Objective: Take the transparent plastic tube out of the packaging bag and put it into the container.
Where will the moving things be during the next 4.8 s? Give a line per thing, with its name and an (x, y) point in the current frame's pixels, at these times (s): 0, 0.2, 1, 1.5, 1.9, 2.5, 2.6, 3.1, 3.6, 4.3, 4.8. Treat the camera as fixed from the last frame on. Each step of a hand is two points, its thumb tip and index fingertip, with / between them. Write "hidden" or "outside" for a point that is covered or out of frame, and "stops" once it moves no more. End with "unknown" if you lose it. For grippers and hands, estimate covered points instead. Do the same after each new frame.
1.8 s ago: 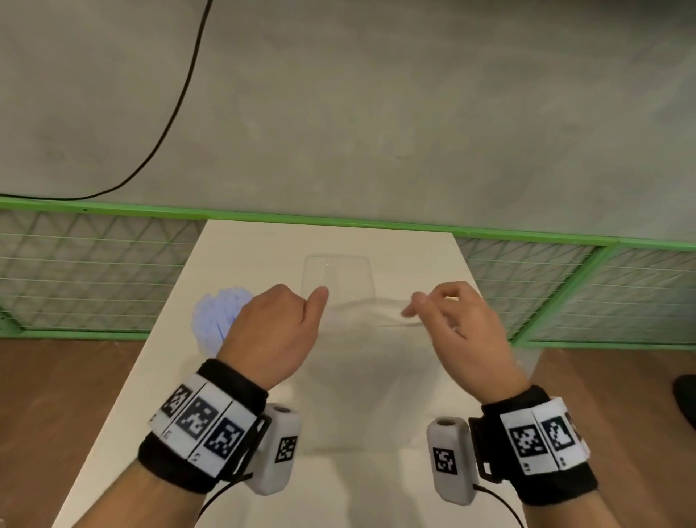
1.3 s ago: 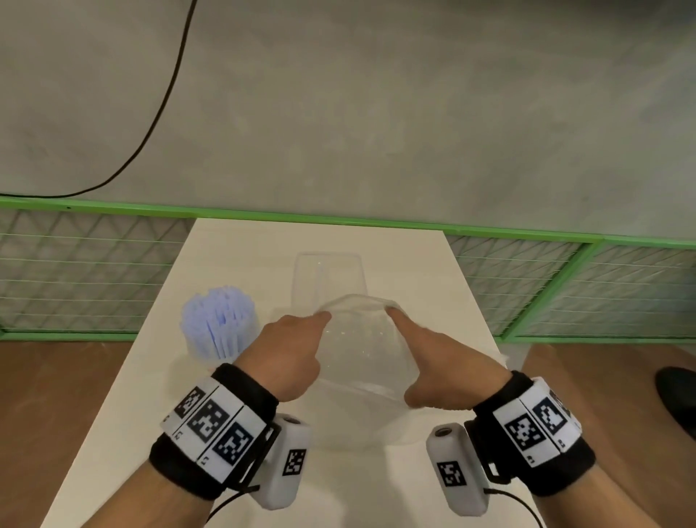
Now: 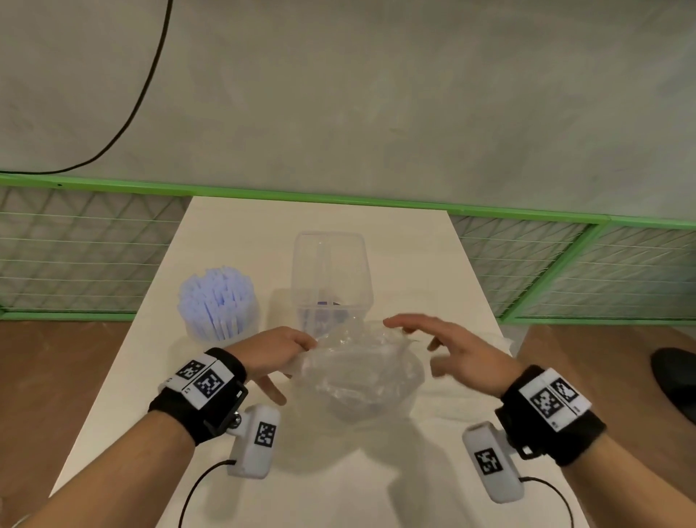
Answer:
clear packaging bag of transparent tubes: (359, 376) (358, 374) (348, 377) (347, 372) (347, 369) (346, 374) (347, 377) (350, 390) (352, 391) (302, 370) (292, 379)
left hand: (303, 354)/(322, 355) (312, 341)/(310, 349) (303, 386)/(304, 384) (311, 402)/(316, 391) (311, 403)/(316, 403) (323, 420)/(304, 388) (326, 431)/(298, 362) (329, 453)/(321, 365) (352, 460)/(331, 360) (301, 421)/(278, 366) (292, 421)/(274, 375)
right hand: (434, 367)/(385, 329) (409, 377)/(398, 345) (392, 382)/(401, 362) (377, 394)/(384, 379) (394, 390)/(375, 396) (373, 423)/(393, 387) (373, 429)/(394, 362) (368, 451)/(368, 366) (358, 459)/(367, 355) (293, 426)/(320, 359) (329, 409)/(337, 343)

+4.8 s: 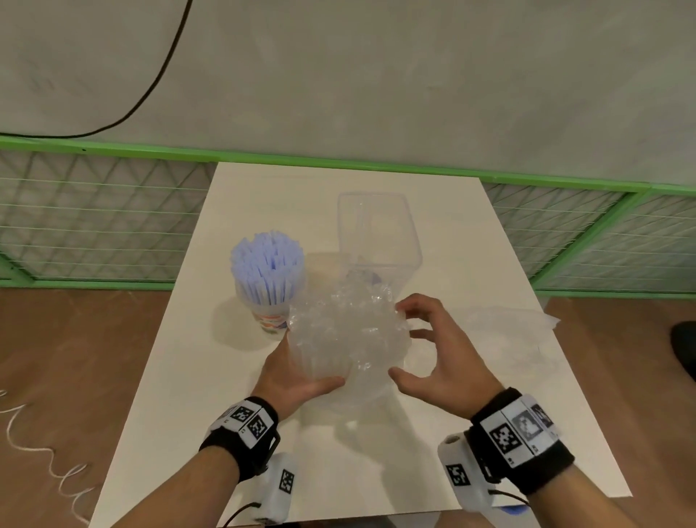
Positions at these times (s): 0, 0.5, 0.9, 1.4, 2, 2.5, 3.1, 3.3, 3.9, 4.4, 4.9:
bunch of transparent plastic tubes: hidden hidden (390, 325) (405, 297) (499, 113) (396, 213) stops
right hand: (391, 372)/(398, 308) (391, 330)/(389, 312) (392, 311)/(385, 296) (400, 252)/(407, 244) (544, 1)/(559, 0) (387, 173)/(381, 167) (389, 326)/(376, 273) (383, 316)/(379, 276) (378, 312)/(380, 289) (375, 304)/(367, 284) (377, 304)/(365, 289)

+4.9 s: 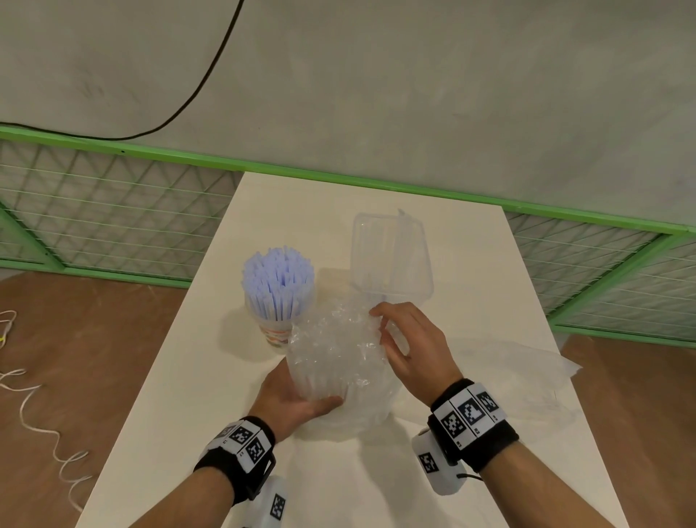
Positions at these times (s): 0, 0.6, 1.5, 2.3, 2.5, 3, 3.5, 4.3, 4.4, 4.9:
bunch of transparent plastic tubes: (391, 340) (391, 346) (396, 339) (388, 323) (385, 319) (406, 268) (411, 203) (370, 253) (376, 253) (376, 253)
right hand: (383, 331)/(372, 315) (378, 334)/(374, 323) (393, 307)/(393, 292) (395, 289)/(383, 280) (390, 280)/(376, 279) (424, 202)/(422, 185) (426, 131)/(424, 123) (372, 230)/(365, 206) (368, 234)/(363, 206) (395, 357)/(372, 279)

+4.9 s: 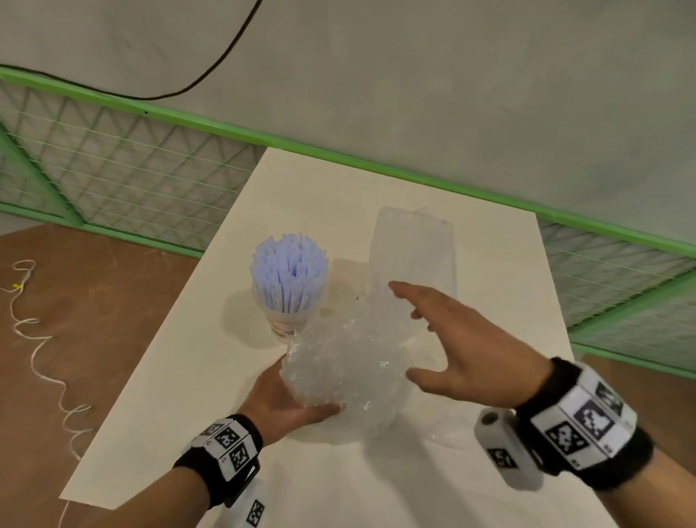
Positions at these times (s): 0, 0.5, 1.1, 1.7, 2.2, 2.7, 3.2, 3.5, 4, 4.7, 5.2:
bunch of transparent plastic tubes: hidden (397, 347) (394, 346) (403, 340) (410, 327) (414, 312) (491, 259) (484, 194) (404, 268) (400, 255) (405, 257)
right hand: (406, 372)/(391, 283) (378, 352)/(379, 321) (382, 328)/(383, 317) (399, 298)/(405, 285) (404, 279)/(408, 267) (411, 252)/(413, 232) (522, 162)/(542, 141) (524, 93)/(542, 70) (397, 251)/(393, 208) (393, 218)/(380, 196) (434, 323)/(406, 269)

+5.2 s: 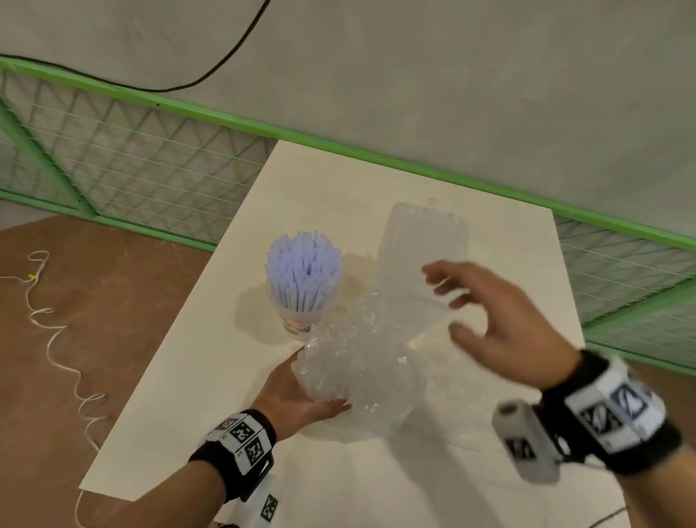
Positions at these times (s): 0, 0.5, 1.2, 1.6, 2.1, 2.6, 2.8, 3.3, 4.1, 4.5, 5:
clear packaging bag of transparent tubes: (359, 372) (351, 361) (349, 368) (348, 365) (354, 370) (357, 369) (356, 368) (357, 368) (354, 369) (350, 364) (345, 364)
bunch of transparent plastic tubes: hidden hidden (406, 371) (415, 370) (536, 294) (446, 250) (425, 255) (417, 259) (426, 251) hidden hidden
right hand: (454, 326)/(425, 271) (382, 391)/(393, 329) (398, 352)/(393, 346) (415, 327)/(421, 313) (610, 199)/(617, 185) (447, 188)/(443, 179) (419, 223)/(408, 198) (394, 230)/(395, 202) (448, 334)/(440, 281) (378, 362)/(409, 281) (379, 336)/(387, 320)

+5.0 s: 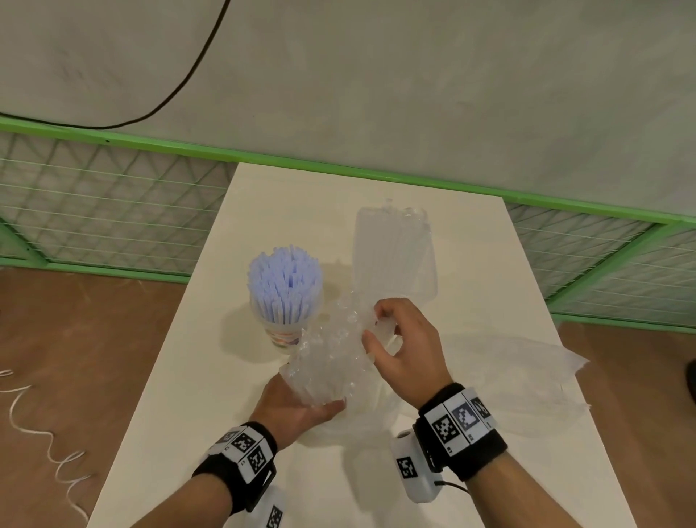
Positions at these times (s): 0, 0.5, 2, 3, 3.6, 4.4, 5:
bunch of transparent plastic tubes: (381, 335) (384, 340) (479, 201) (389, 255) (394, 250) stops
right hand: (366, 333)/(371, 317) (378, 322)/(376, 309) (516, 109)/(529, 99) (373, 238)/(363, 200) (445, 360)/(450, 290) (328, 428)/(373, 323) (347, 379)/(383, 311)

